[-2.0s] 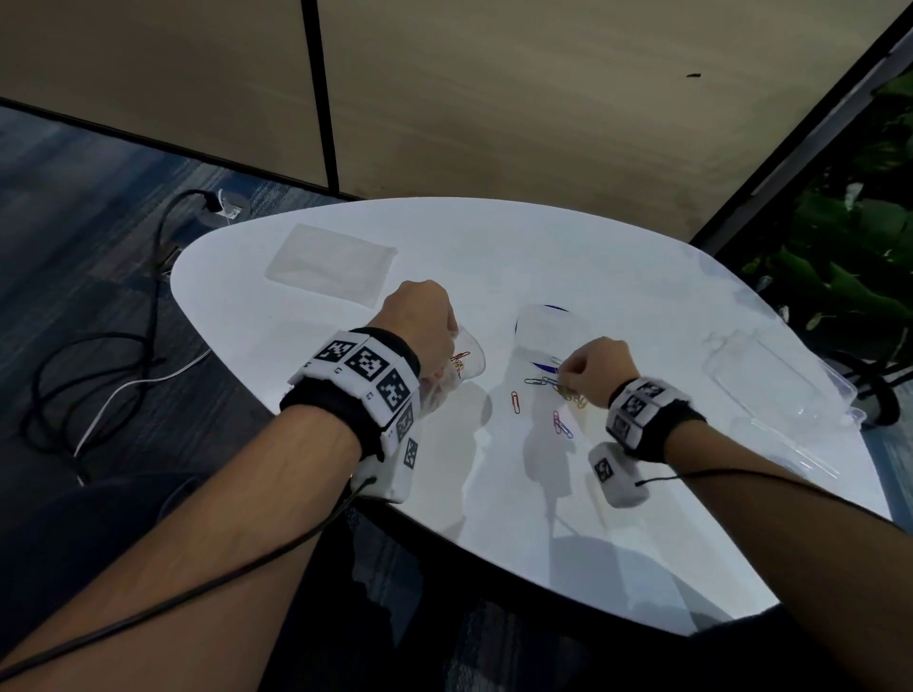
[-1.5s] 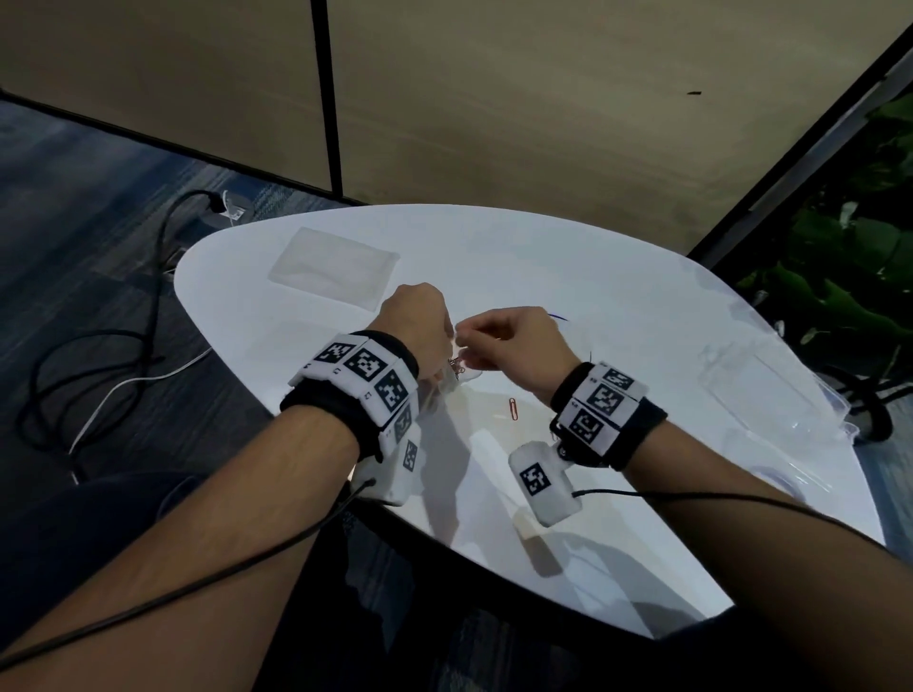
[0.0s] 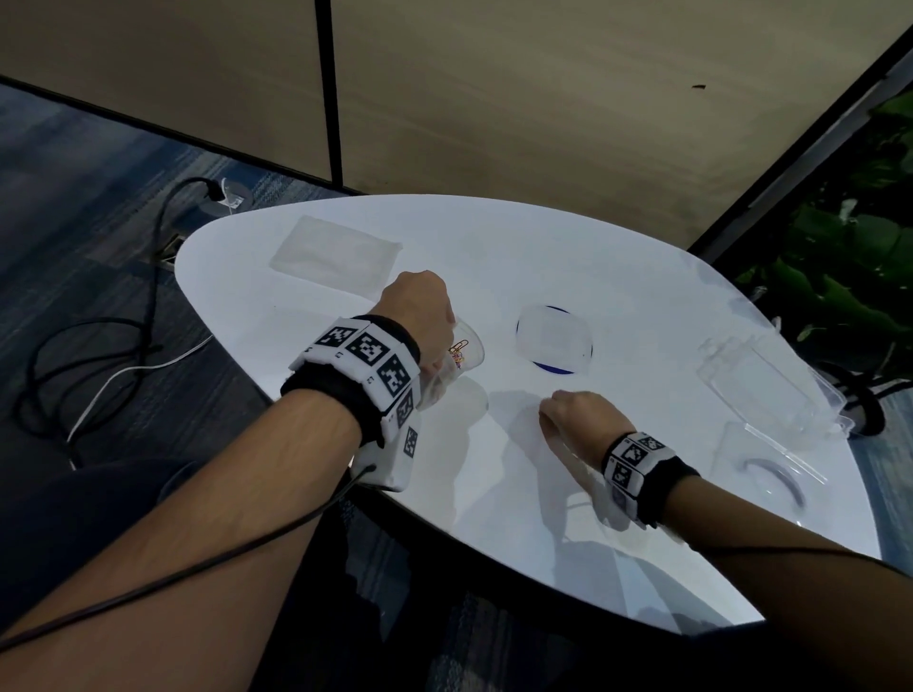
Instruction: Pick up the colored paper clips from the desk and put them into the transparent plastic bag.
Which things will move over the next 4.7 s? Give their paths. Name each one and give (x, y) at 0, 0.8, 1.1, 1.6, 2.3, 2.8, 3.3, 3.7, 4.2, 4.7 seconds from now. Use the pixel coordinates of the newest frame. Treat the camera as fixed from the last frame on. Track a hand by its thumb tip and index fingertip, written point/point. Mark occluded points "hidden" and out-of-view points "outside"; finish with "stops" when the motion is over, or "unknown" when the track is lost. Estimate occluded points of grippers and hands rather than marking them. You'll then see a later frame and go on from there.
transparent zip bag of paper clips: (451, 360) (474, 382) (478, 369) (478, 367) (485, 370) (490, 374) (490, 372) (487, 378) (464, 382) (476, 375)
small bunch of colored paper clips: (586, 441) (586, 441) (586, 441) (586, 441) (586, 441) (591, 453) (615, 413) (540, 376) hidden hidden
left hand: (441, 324)/(451, 327) (482, 335)/(495, 341) (469, 327)/(482, 333) (468, 324)/(472, 327) (479, 334)/(482, 336) (487, 341)/(495, 343) (484, 335)/(496, 340) (486, 334)/(498, 345) (468, 326)/(486, 336) (467, 325)/(486, 338)
right hand: (560, 418)/(557, 423) (509, 348)/(502, 336) (568, 380)/(576, 372) (545, 420)/(536, 379) (591, 454)/(570, 427) (589, 451)/(587, 461) (602, 400)/(602, 395) (518, 350)/(522, 345) (525, 374)/(499, 363) (554, 438)/(559, 438)

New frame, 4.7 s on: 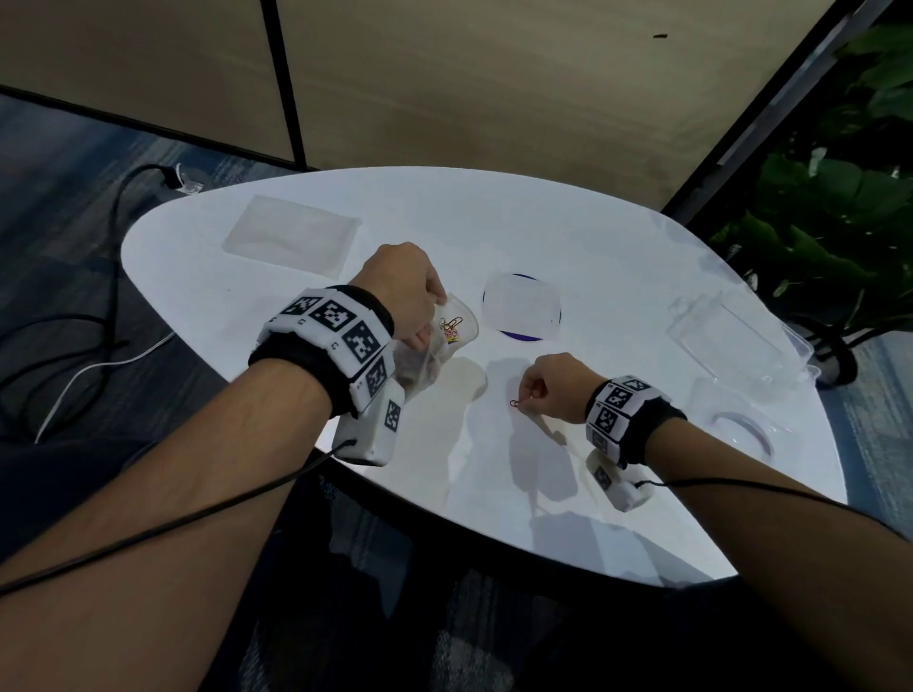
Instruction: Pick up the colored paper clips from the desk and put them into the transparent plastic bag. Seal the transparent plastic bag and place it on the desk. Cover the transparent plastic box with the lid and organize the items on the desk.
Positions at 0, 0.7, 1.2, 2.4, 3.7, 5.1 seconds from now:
transparent zip bag of paper clips: (435, 345) (425, 354) (417, 352) (411, 332) stops
transparent plastic box: (738, 347) (738, 347) (738, 347) (747, 339) (617, 362) (566, 362)
transparent lid with curved handle: (740, 429) (740, 429) (740, 429) (740, 429) (757, 430) (591, 349)
left hand: (419, 295)/(441, 306) (434, 290)/(447, 301) (404, 303)/(405, 316) (348, 281)/(341, 271) (595, 377)/(572, 396) (540, 353)/(516, 322)
right hand: (522, 405)/(527, 405) (446, 356)/(452, 355) (407, 299)/(418, 296) (683, 353)/(722, 334) (703, 425)/(792, 430) (621, 341)/(629, 330)

